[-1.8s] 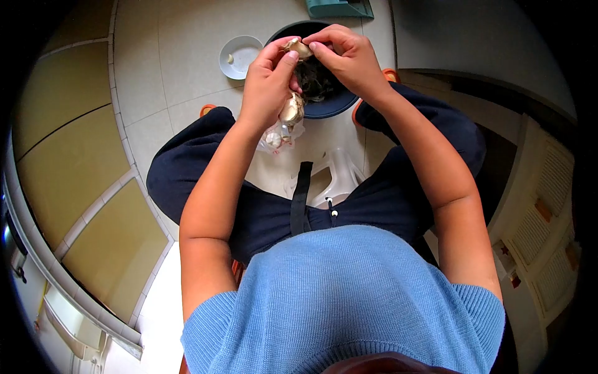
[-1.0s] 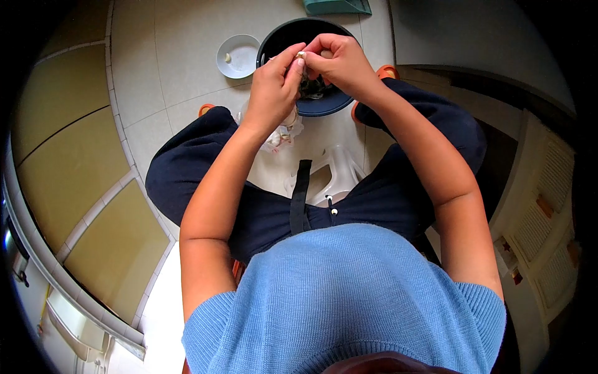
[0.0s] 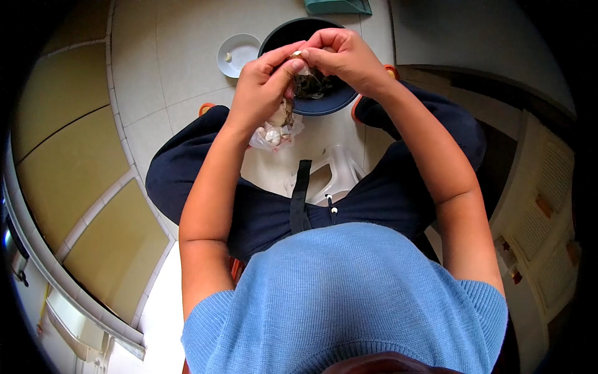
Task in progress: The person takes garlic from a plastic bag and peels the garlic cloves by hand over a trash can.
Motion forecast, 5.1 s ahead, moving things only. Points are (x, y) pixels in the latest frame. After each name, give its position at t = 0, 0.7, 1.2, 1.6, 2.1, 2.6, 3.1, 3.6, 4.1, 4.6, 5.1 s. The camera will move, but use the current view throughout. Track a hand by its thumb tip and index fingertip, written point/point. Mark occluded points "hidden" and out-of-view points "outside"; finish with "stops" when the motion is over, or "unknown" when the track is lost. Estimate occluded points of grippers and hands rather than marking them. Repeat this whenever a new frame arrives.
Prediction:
garlic clove with papery skin: (300, 60) (305, 79) (302, 55) (303, 51) (304, 47) (309, 58) (301, 63) (303, 57) stops
partial garlic bulb: (280, 113) (277, 122) (283, 107) (287, 105) (283, 104) (292, 109) (288, 106) (289, 101) (288, 103) (284, 104) (283, 104)
smooth pale garlic clove: (329, 50) hidden hidden hidden (329, 48) (328, 55) (327, 61) (326, 68) (325, 53) stops
left hand: (303, 64)/(309, 48) (310, 80)/(314, 52) (305, 55)/(301, 46) (303, 53)/(302, 43) (295, 55)/(294, 47) (308, 58)/(305, 49) (303, 58)/(297, 53) (299, 54)/(298, 48) (295, 54)/(297, 51) (296, 58)/(293, 60) (294, 55)/(293, 54)
right hand: (305, 54)/(307, 58) (312, 80)/(319, 72) (318, 43)/(312, 49) (307, 54)/(303, 61) (307, 50)/(302, 46) (310, 47)/(307, 53) (322, 51)/(320, 49) (306, 51)/(298, 57) (303, 56)/(300, 51) (299, 65)/(297, 57) (302, 56)/(296, 53)

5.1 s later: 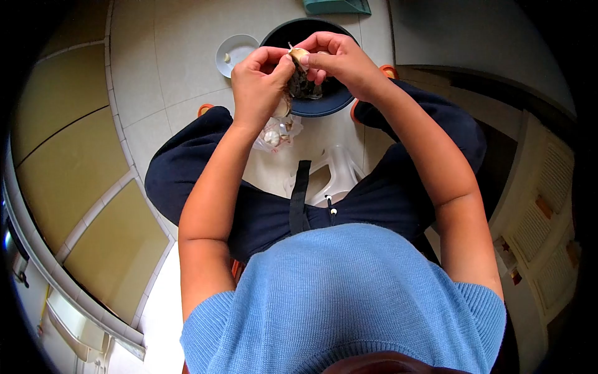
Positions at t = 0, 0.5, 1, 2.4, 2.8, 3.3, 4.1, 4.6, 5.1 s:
partial garlic bulb: (282, 107) (281, 105) (284, 105) (281, 109) (284, 113) (280, 115) (278, 117) (287, 118) (282, 112)
left hand: (292, 57)/(292, 56) (292, 57)/(294, 56) (296, 58)/(295, 56) (293, 51)/(298, 49) (296, 55)/(307, 54) (303, 61)/(304, 53) (301, 63)/(305, 55) (305, 67)/(310, 59) (291, 51)/(301, 46)
right hand: (301, 58)/(295, 55) (298, 66)/(297, 56) (297, 69)/(301, 60) (308, 64)/(308, 60) (309, 69)/(312, 65) (307, 69)/(306, 69) (302, 72)/(307, 79) (302, 76)/(313, 82) (308, 56)/(304, 60)

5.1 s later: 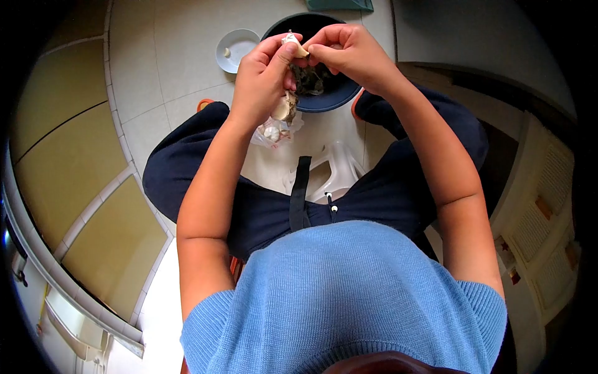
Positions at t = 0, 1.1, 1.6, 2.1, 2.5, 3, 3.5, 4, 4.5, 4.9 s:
garlic clove with papery skin: (295, 46) (298, 55) (298, 46) (290, 37) (298, 38) (303, 43) (304, 55) stops
left hand: (294, 44)/(305, 40) (297, 52)/(310, 56) (294, 46)/(310, 46) (287, 39)/(293, 30) (292, 44)/(294, 36) (291, 49)/(289, 42) (298, 63)/(295, 62) (297, 58)/(293, 60) (300, 59)/(297, 60) (301, 66)/(294, 69)
right hand: (312, 50)/(307, 54) (302, 71)/(315, 63) (308, 55)/(309, 60) (307, 42)/(302, 37) (309, 38)/(304, 35) (311, 37)/(303, 35) (308, 51)/(306, 48) (306, 49)/(302, 49) (308, 44)/(305, 46) (303, 52)/(304, 52)

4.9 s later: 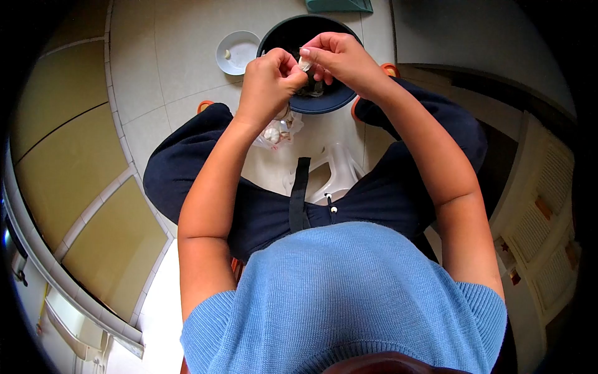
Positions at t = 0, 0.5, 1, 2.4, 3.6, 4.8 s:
garlic clove with papery skin: (306, 62) (304, 59) (307, 53) (307, 58) (306, 46) (303, 44)
partial garlic bulb: (282, 111) (285, 116) (281, 112) (286, 109) (279, 108) (280, 99)
left hand: (301, 69)/(294, 72) (304, 66)/(303, 70) (306, 64)/(307, 67) (301, 62)/(297, 68) (296, 59)/(294, 62) (294, 50)/(290, 48)
right hand: (303, 54)/(304, 55) (307, 62)/(295, 58) (308, 59)/(301, 56) (306, 63)/(300, 58) (313, 41)/(295, 35) (306, 51)/(301, 37)

